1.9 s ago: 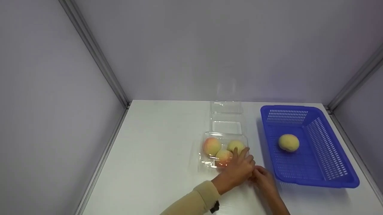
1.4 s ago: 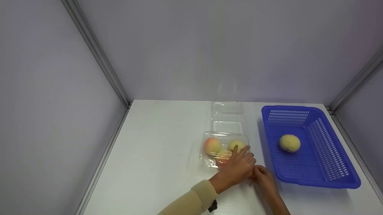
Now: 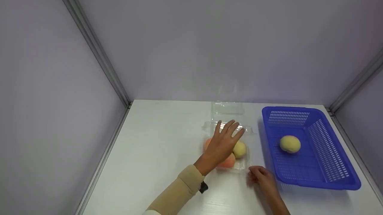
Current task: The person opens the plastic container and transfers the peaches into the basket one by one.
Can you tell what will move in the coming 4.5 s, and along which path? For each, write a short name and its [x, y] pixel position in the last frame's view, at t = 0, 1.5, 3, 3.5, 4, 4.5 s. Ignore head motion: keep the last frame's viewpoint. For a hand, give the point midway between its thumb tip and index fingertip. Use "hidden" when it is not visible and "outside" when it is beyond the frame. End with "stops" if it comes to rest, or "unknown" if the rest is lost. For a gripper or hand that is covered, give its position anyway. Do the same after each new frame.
clear plastic clamshell container: [227, 146] [228, 139] stops
left hand: [237, 133] [207, 137] [206, 153] stops

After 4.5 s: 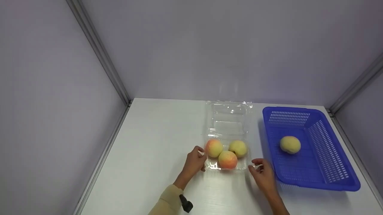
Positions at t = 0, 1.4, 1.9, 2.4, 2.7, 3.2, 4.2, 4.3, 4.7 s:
right hand: [250, 162] [240, 149] [232, 145] [225, 142] [219, 141] [214, 142] [211, 145] stops

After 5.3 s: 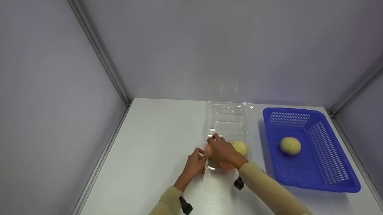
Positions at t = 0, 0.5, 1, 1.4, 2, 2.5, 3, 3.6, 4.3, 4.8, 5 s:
right hand: [208, 148] [208, 151] [208, 151] [209, 152] [209, 151] [209, 151] [209, 149] [209, 147] [210, 144] [212, 143] [213, 142]

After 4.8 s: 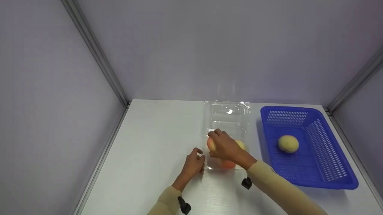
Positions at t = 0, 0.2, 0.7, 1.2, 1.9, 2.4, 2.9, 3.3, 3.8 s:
yellow-red peach: [216, 144] [217, 143] [222, 141] [226, 138] [233, 137] [240, 135] [245, 133] [251, 131] [256, 128]
right hand: [210, 143] [211, 142] [216, 140] [219, 137] [227, 135] [234, 134] [239, 132] [244, 129] [250, 126]

